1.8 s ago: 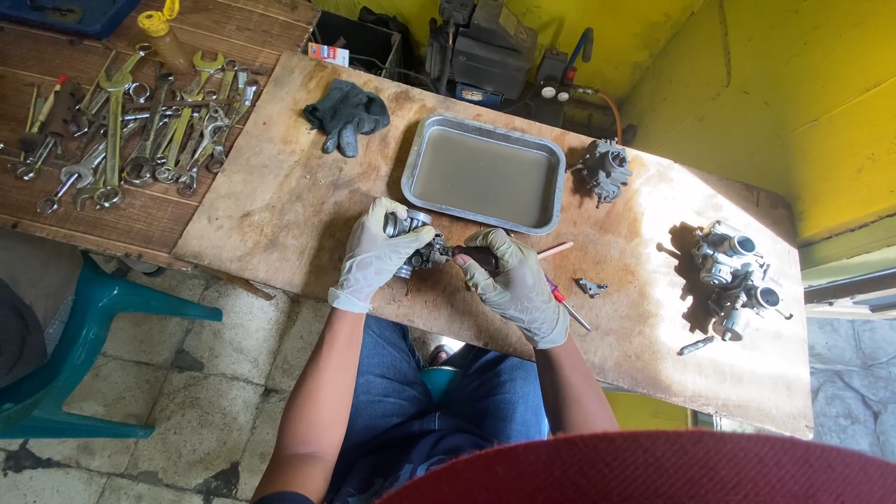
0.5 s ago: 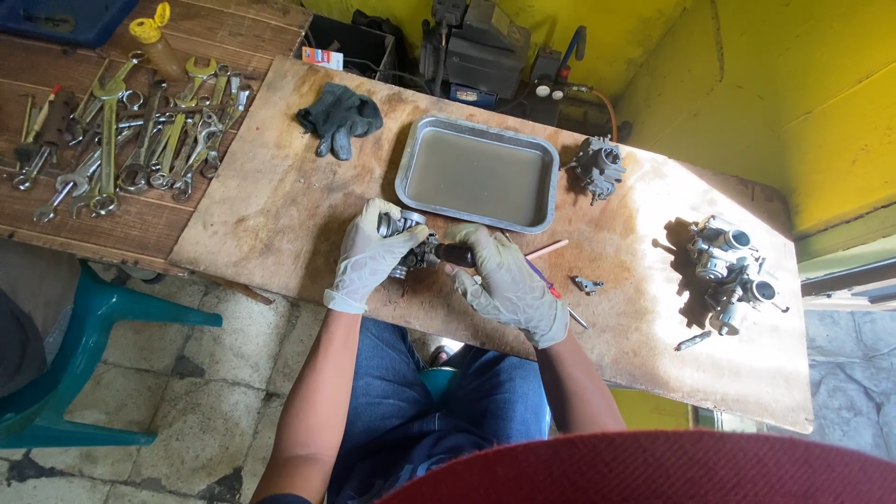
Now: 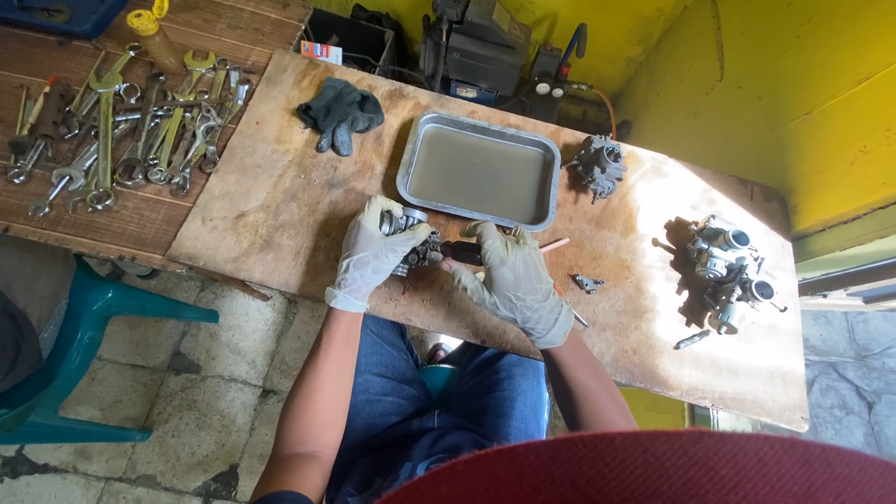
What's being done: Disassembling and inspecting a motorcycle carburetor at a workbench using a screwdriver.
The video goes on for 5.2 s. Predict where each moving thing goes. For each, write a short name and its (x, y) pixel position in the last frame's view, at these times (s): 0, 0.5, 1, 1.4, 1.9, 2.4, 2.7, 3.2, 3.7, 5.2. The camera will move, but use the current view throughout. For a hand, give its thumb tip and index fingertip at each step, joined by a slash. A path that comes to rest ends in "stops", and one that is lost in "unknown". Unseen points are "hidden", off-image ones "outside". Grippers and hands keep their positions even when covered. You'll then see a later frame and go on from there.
grey metal carburetor: (413, 242) (417, 242) (438, 233) (449, 230) stops
brown-handled screwdriver: (461, 252) (469, 256) (498, 262) (510, 261) (518, 262) (519, 261) (519, 261) (514, 266) stops
left hand: (428, 229)/(400, 216) (431, 234)/(402, 224) (466, 227)/(432, 211) (477, 227)/(443, 207) (478, 237)/(454, 210) (477, 236)/(451, 212) stops
right hand: (447, 263)/(464, 232) (457, 268)/(466, 245) (481, 271)/(502, 255) (497, 274)/(517, 254) (514, 259)/(519, 255) (498, 272)/(515, 247) (498, 272)/(512, 250) (497, 273)/(510, 260) (486, 282)/(514, 253) (485, 280)/(508, 252)

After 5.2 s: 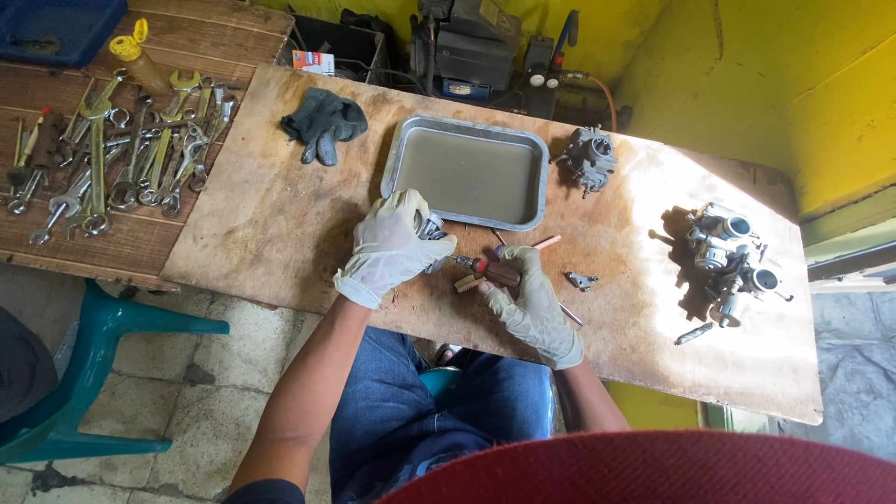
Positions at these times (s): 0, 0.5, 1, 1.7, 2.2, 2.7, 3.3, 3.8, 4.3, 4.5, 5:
grey metal carburetor: (427, 239) (426, 239) (427, 239) (422, 240) (422, 240) (423, 241) (425, 241) (422, 245) (421, 252) (420, 254) (431, 259)
brown-handled screwdriver: (491, 270) (491, 270) (486, 272) (484, 272) (484, 275) (483, 275) (480, 278) (481, 278) (473, 288) (469, 293) (473, 300)
left hand: (452, 241)/(422, 219) (451, 242)/(420, 221) (452, 244)/(421, 221) (445, 241)/(414, 221) (445, 244)/(416, 223) (448, 246)/(416, 223) (451, 247)/(419, 225) (450, 233)/(416, 226) (442, 229)/(427, 203) (443, 221)/(433, 218) (466, 224)/(442, 245)
right hand: (464, 288)/(486, 258) (468, 275)/(486, 260) (471, 285)/(487, 265) (476, 283)/(488, 265) (472, 287)/(480, 265) (468, 281)/(484, 267) (471, 279)/(469, 265) (467, 278)/(473, 268) (462, 289)/(466, 272) (468, 293)/(460, 277) (478, 310)/(475, 295)

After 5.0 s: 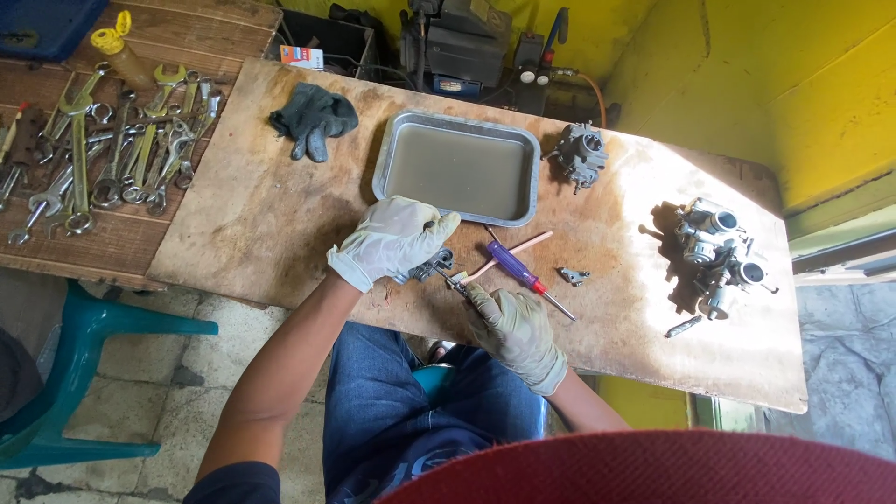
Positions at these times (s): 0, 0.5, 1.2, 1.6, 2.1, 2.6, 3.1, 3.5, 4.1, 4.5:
brown-handled screwdriver: (466, 295) (470, 298) (468, 307) (465, 308) (460, 306) (451, 315) (448, 315) (447, 313) (475, 306) (465, 302)
left hand: (459, 219)/(435, 241) (469, 230)/(441, 242) (460, 241)/(432, 243) (459, 248)/(435, 248) (434, 246)/(420, 247) (424, 255)/(422, 237) (447, 254)/(442, 245) (442, 255)/(437, 250) (426, 232)/(433, 235) (429, 235)/(435, 237)
right hand: (471, 305)/(469, 290) (481, 309)/(473, 292) (464, 318)/(469, 300) (462, 317)/(466, 305) (451, 310)/(454, 303) (445, 319)/(451, 306) (449, 319)/(448, 304) (442, 318)/(444, 305) (468, 313)/(470, 292) (461, 307)/(461, 287)

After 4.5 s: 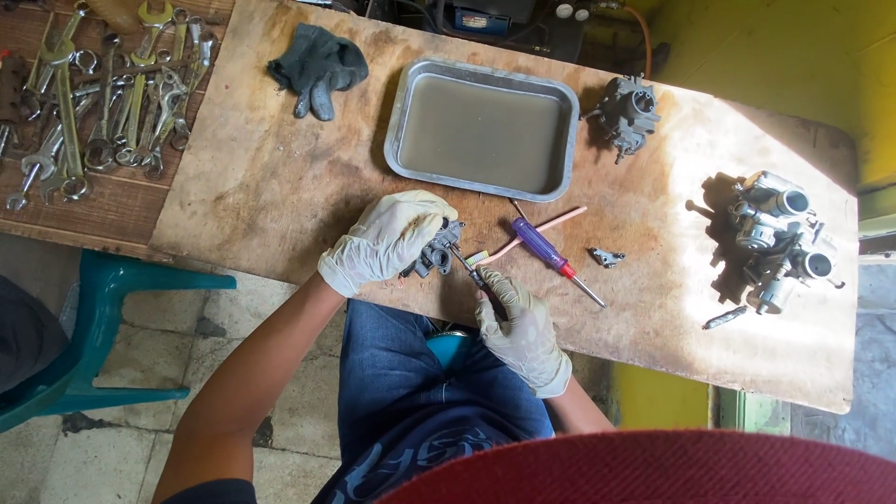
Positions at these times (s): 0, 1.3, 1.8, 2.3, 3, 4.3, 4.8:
brown-handled screwdriver: (486, 288) (505, 280) (500, 290) (500, 294) (493, 296) (484, 277) (479, 280)
left hand: (448, 219)/(455, 219) (439, 223)/(451, 221) (452, 227)/(453, 220) (450, 226)/(453, 222) (461, 233)/(456, 221) (457, 239)/(456, 225) (462, 247)/(457, 232)
right hand: (481, 294)/(481, 272) (495, 290)/(504, 280) (489, 298)/(509, 294) (487, 298)/(513, 285) (485, 302)/(494, 276) (476, 282)/(478, 279) (473, 284)/(485, 280)

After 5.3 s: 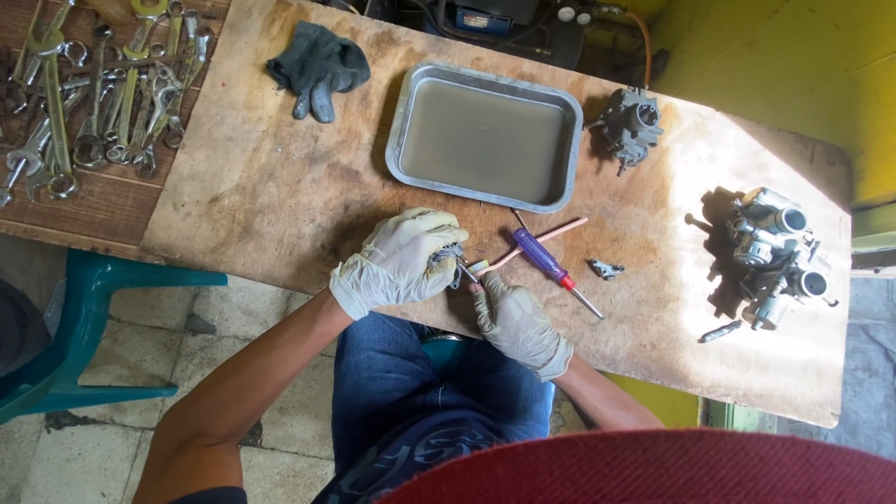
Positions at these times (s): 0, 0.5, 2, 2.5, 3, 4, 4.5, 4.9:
grey metal carburetor: (441, 258) (425, 256) (435, 268) (423, 267) (411, 277) (432, 289) stops
brown-handled screwdriver: (480, 290) (507, 294) (534, 296) stops
left hand: (455, 263)/(458, 242) (437, 240)/(448, 228) (460, 253)/(460, 222) (417, 224)/(449, 216) (401, 226)/(430, 208) (386, 259)/(422, 241) (396, 270)/(425, 245) (395, 272)/(426, 244)
right hand: (470, 290)/(482, 292) (503, 299)/(512, 290) (450, 276)/(453, 253) (455, 278)/(456, 253) (409, 323)/(404, 246) (455, 302)/(441, 246) (465, 303)/(432, 240) (468, 304)/(431, 243)

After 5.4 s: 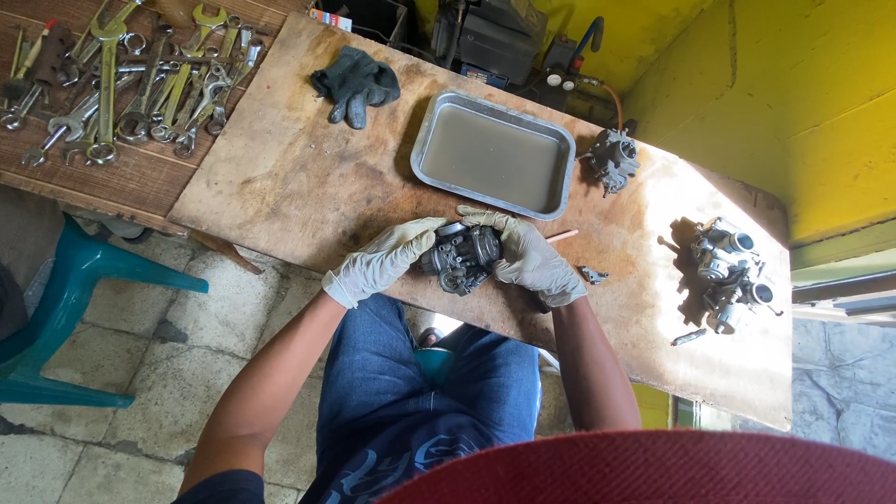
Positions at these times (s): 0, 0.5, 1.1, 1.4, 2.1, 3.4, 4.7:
grey metal carburetor: (459, 258) (448, 258) (447, 245) stops
small metal bracket: (592, 274) (592, 274) (592, 274) (597, 268) (608, 255) (458, 223) (458, 221)
left hand: (436, 231)/(449, 221) (441, 235)/(444, 237) (434, 219)/(436, 228) (433, 221)/(436, 226) (425, 223)/(431, 226) (425, 218)/(428, 221) (447, 243)/(439, 218)
right hand: (492, 275)/(459, 218) (479, 273)/(450, 224) (596, 260)/(599, 239) (579, 270)/(580, 258) (598, 243)/(609, 249) (447, 227)/(453, 225) (456, 235)/(455, 226)

